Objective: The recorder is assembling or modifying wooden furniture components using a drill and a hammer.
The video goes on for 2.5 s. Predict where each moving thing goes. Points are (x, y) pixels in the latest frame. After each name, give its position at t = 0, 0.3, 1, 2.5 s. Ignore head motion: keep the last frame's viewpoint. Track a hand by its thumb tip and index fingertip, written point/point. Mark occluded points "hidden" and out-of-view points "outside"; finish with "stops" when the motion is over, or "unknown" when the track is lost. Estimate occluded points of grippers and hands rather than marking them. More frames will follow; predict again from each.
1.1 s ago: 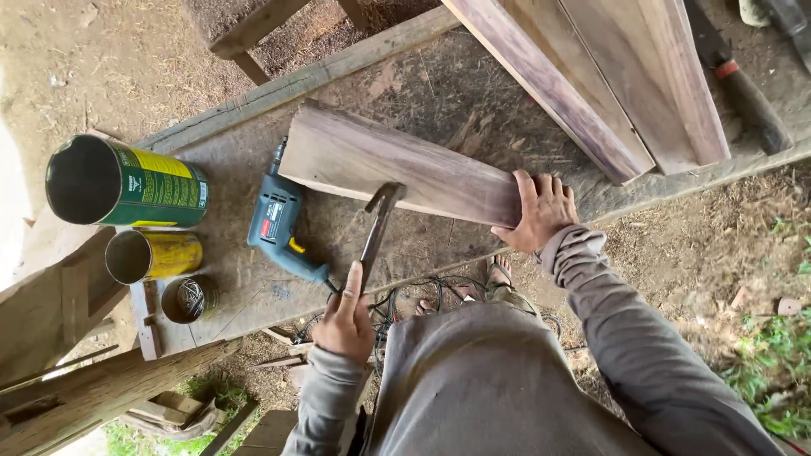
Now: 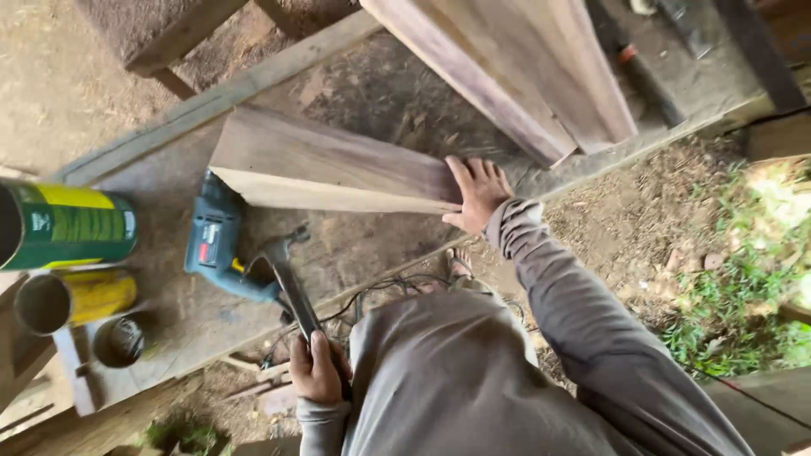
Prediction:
claw hammer: (293, 294) (310, 288) (305, 290) (396, 230)
tapered wooden leg assembly: (336, 167) (355, 175) (350, 173) (340, 174)
left hand: (315, 330)/(324, 336) (328, 312)/(336, 324) (325, 302)/(333, 311) (367, 282)/(379, 242)
right hand: (446, 217)/(455, 155) (465, 227)/(464, 179) (471, 231)/(470, 174) (475, 228)/(471, 174)

